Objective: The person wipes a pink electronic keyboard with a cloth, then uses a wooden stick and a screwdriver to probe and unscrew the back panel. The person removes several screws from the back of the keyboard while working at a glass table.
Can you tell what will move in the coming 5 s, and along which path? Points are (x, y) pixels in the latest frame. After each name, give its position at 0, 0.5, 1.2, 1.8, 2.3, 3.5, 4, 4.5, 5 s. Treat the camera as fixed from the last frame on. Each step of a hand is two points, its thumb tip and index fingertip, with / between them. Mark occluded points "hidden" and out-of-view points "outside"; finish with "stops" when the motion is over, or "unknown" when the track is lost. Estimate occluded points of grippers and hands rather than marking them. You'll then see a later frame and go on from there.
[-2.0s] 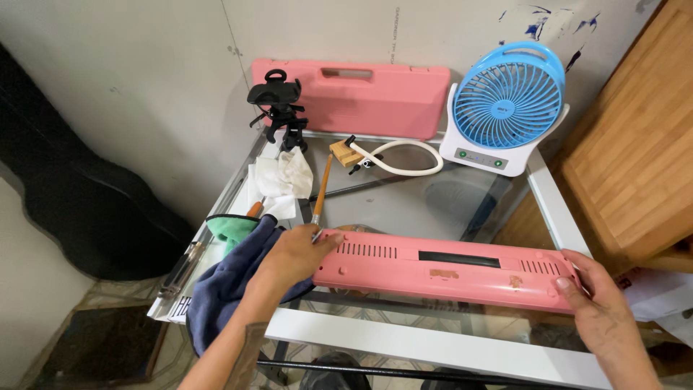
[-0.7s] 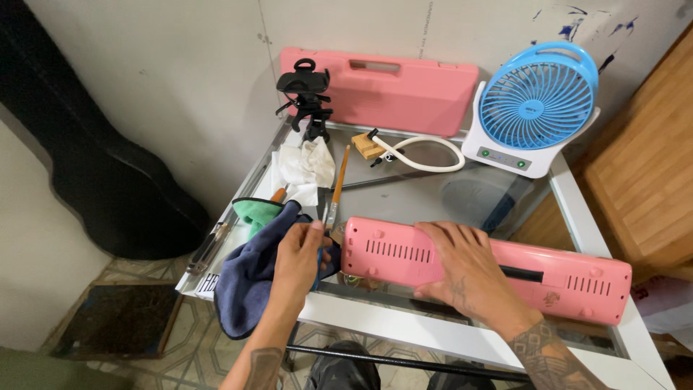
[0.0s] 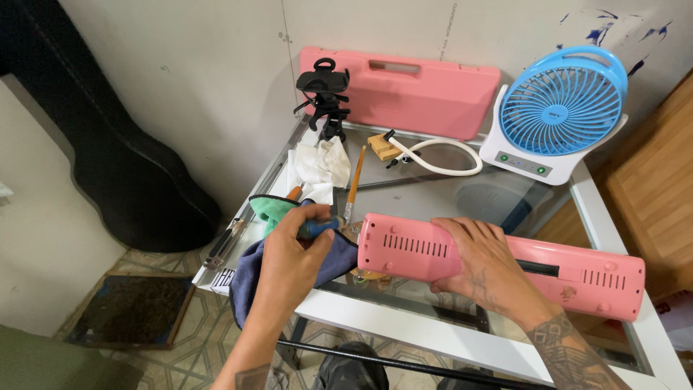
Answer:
pink melodica keyboard: (499, 265) (486, 257) (497, 263) (504, 266) (505, 261) (516, 269) (542, 273) (554, 277) (567, 284)
blue-handled screwdriver: (325, 226) (342, 218) (382, 225) hidden hidden (398, 228) hidden hidden hidden
left hand: (333, 229)/(325, 204) (353, 224)/(344, 204) (387, 231)/(374, 225) (397, 235)/(381, 226) (397, 231)/(383, 227) (408, 229)/(393, 224) (399, 255)/(398, 253) (411, 249)/(409, 247) (415, 255)/(419, 247)
right hand: (432, 295)/(433, 220) (424, 288)/(425, 215) (437, 289)/(435, 218) (441, 292)/(439, 221) (442, 286)/(441, 219) (452, 290)/(454, 226) (470, 296)/(475, 229) (477, 297)/(483, 230) (483, 302)/(492, 235)

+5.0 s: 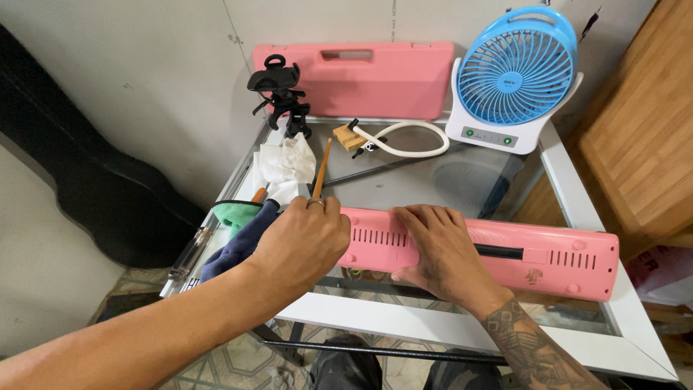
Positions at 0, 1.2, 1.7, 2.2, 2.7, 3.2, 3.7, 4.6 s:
pink melodica keyboard: (471, 252) (468, 254) (468, 255) (470, 256) (467, 257) (465, 262) stops
left hand: (314, 241)/(316, 232) (300, 247)/(306, 228) (312, 243)/(310, 239) (307, 244)/(313, 230) (304, 242)/(305, 219) (311, 246)/(311, 227) (308, 237)/(310, 223) (314, 229)/(313, 213)

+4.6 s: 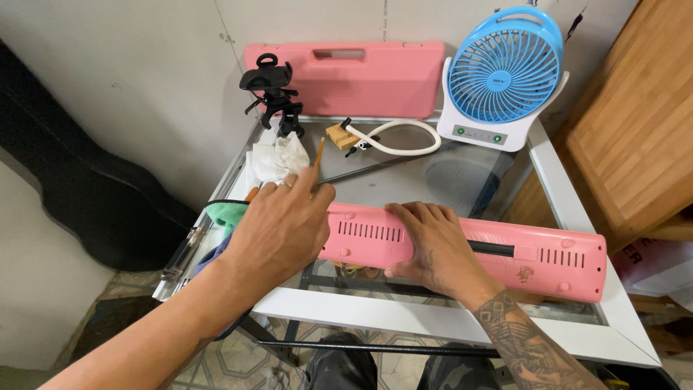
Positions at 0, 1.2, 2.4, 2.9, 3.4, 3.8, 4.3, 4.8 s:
pink melodica keyboard: (460, 250) (454, 250) hidden (446, 248) (444, 248) (442, 247) (439, 247) (435, 245)
left hand: (320, 219)/(320, 203) (324, 226)/(322, 202) (315, 221)/(321, 197) (305, 226)/(316, 200) (314, 217)/(308, 201) (307, 219)/(311, 195) (300, 215)/(315, 190) (302, 206)/(299, 185)

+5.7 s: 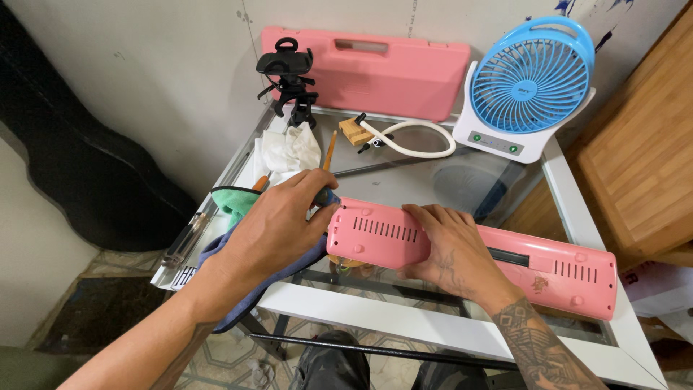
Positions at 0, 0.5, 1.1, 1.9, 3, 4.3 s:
blue-handled screwdriver: (328, 198) (330, 202) hidden hidden (319, 228) (337, 240)
left hand: (336, 208)/(330, 185) (337, 210)/(327, 193) (333, 213)/(330, 194) (330, 215)/(346, 190) (326, 228)/(318, 221) (329, 242)/(336, 232)

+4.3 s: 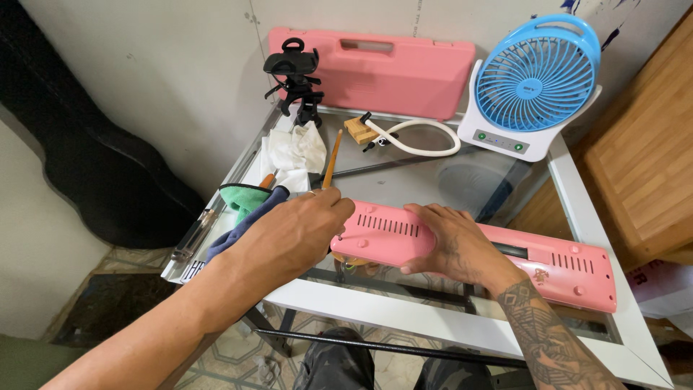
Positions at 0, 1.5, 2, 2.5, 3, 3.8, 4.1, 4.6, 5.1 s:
pink melodica keyboard: (472, 253) (484, 255) (485, 255) (484, 255) (488, 258) (497, 257) stops
blue-handled screwdriver: (338, 231) hidden (343, 225) (342, 225) (346, 232) (342, 209) (337, 201) (344, 212) (356, 210)
left hand: (330, 233)/(336, 223) (339, 226)/(331, 224) (346, 213)/(333, 204) (360, 216)/(329, 199) (368, 218)/(346, 213) (370, 220)/(336, 210) (363, 209)/(316, 204) (353, 203)/(354, 190) (364, 204)/(367, 183)
right hand: (402, 276)/(406, 207) (409, 277)/(415, 211) (412, 278)/(418, 210) (409, 278)/(414, 210) (411, 278)/(418, 211) (354, 249)/(364, 220) (332, 240)/(349, 219) (340, 234)/(344, 214) (353, 218)/(339, 212)

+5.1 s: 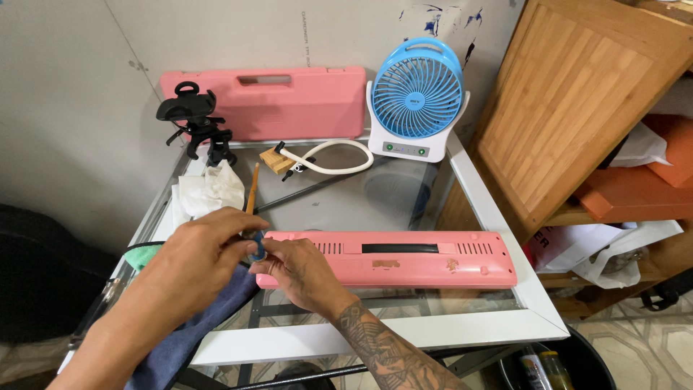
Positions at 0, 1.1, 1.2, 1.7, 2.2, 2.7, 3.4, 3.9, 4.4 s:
left hand: (259, 240)/(262, 220) (263, 230)/(250, 227) (268, 237)/(243, 233) (263, 230)/(251, 227) (259, 228)/(247, 218) (253, 229)/(253, 220) (257, 219)/(251, 218) (256, 215)/(244, 214) (266, 218)/(245, 220)
right hand: (258, 253)/(246, 251) (259, 263)/(256, 243) (258, 265)/(258, 247) (258, 259)/(253, 250) (254, 263)/(258, 256) (253, 267)/(260, 253) (258, 264)/(260, 246) (255, 262)/(263, 242) (252, 268)/(264, 254)

